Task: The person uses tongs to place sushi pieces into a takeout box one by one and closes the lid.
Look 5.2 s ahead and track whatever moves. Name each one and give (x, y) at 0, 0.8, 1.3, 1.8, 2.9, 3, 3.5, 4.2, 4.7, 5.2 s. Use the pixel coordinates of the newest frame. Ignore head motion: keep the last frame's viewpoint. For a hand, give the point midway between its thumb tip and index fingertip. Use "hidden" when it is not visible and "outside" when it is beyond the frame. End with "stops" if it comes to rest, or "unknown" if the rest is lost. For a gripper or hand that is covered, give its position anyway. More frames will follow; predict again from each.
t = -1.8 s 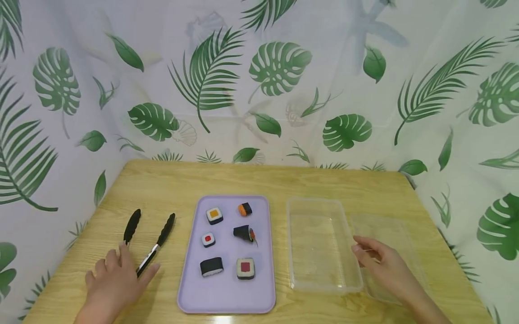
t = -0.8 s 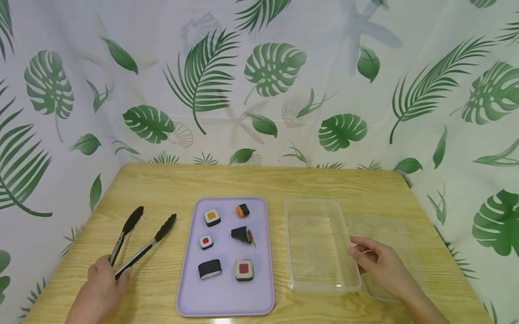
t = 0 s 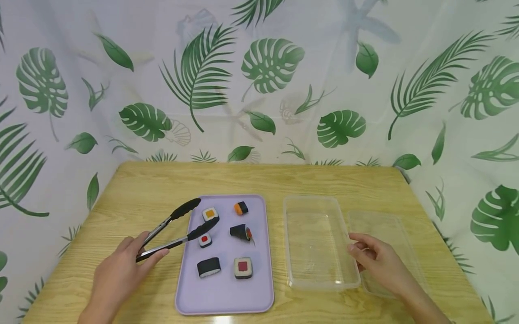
black and steel tongs: (174, 244) (177, 240) (180, 235) (210, 226) (291, 225) (293, 226) (299, 225) (291, 224) (239, 216) (225, 219)
square sushi roll with yellow center: (210, 214) (210, 214) (212, 214) (241, 203) (321, 220) stops
left hand: (175, 236) (183, 233) (183, 230) (205, 221) (283, 214) (284, 214) (291, 214) (276, 212) (226, 209) (215, 211)

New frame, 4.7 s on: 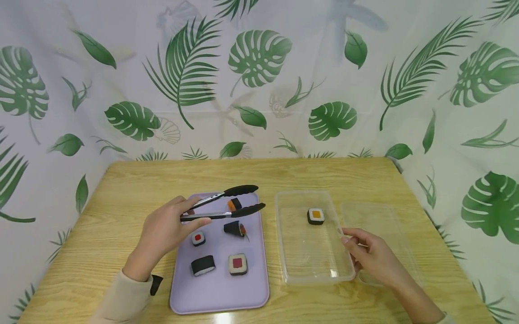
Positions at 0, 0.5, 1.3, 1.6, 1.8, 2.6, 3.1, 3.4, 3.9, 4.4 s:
black and steel tongs: (221, 215) (210, 217) (207, 219) (210, 217) (215, 216) (279, 229) (291, 236) (293, 237) (294, 236) (274, 237)
orange-topped sushi piece: (234, 204) (234, 204) (232, 204) (236, 202) (243, 200) (311, 222) (319, 233) stops
left hand: (218, 207) (207, 209) (206, 210) (208, 210) (213, 209) (270, 218) (285, 223) (288, 222) (289, 221) (267, 220)

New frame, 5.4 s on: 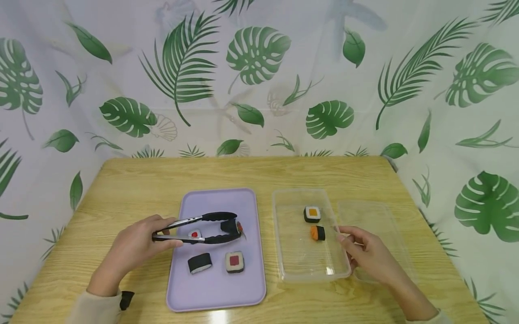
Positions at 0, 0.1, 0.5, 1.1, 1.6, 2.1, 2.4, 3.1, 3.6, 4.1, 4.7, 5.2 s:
black and steel tongs: (195, 240) (195, 240) (198, 237) (228, 229) (277, 248) (289, 256) (290, 257) (293, 261) (277, 248) (211, 231) (162, 250) (160, 256)
cone-shaped sushi hand roll: (231, 228) (232, 227) (235, 224) (271, 216) (317, 243) (324, 254) (324, 257) stops
left hand: (195, 226) (196, 225) (198, 224) (225, 217) (268, 230) (280, 236) (283, 236) (287, 238) (268, 226) (209, 220) (164, 239) (163, 244)

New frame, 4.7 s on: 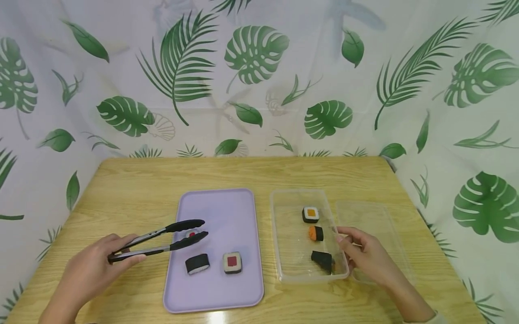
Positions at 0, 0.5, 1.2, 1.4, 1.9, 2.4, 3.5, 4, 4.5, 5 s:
black and steel tongs: (159, 250) (158, 256) (158, 255) (162, 255) (177, 248) (223, 225) (270, 214) (272, 215) (273, 220) (253, 229)
small sushi roll with red center: (192, 235) (192, 235) (195, 236) (200, 236) (216, 229) (263, 214) (295, 214) stops
left hand: (162, 239) (160, 245) (160, 245) (163, 245) (177, 236) (218, 214) (265, 203) (269, 204) (267, 205) (248, 211)

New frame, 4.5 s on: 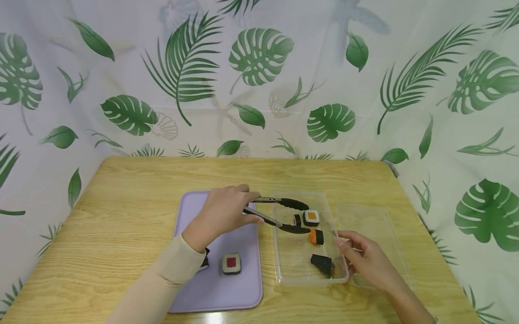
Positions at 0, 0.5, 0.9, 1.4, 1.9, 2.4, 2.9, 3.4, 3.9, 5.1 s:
black and steel tongs: (273, 222) (254, 231) (212, 252) (189, 267) (190, 266) (193, 259) (217, 233) (261, 229) (272, 234) (269, 238)
square sushi roll with dark red center: (231, 264) (231, 264) (231, 264) (231, 264) (232, 262) (234, 254) (259, 227) (301, 230) (303, 236) (301, 239)
left hand: (268, 207) (249, 213) (212, 230) (194, 245) (192, 247) (195, 242) (214, 218) (257, 213) (267, 217) (264, 219)

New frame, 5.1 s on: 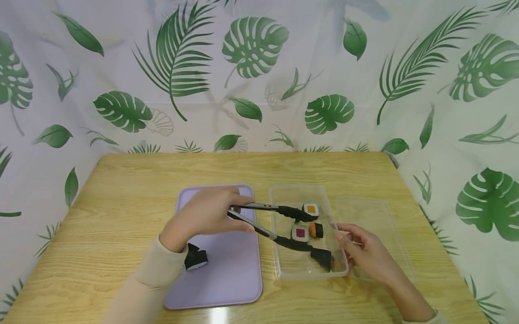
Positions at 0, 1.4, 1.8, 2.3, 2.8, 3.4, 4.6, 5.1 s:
black and steel tongs: (268, 234) (151, 283) (149, 279) (158, 272) (200, 246) (251, 244) (276, 249) (275, 248)
oblong seaweed-wrapped sushi roll: (196, 260) (196, 260) (195, 260) (204, 256) (247, 236) (293, 245) (304, 259) (301, 260)
left hand: (261, 215) (155, 262) (154, 265) (160, 257) (196, 232) (246, 227) (274, 229) (272, 227)

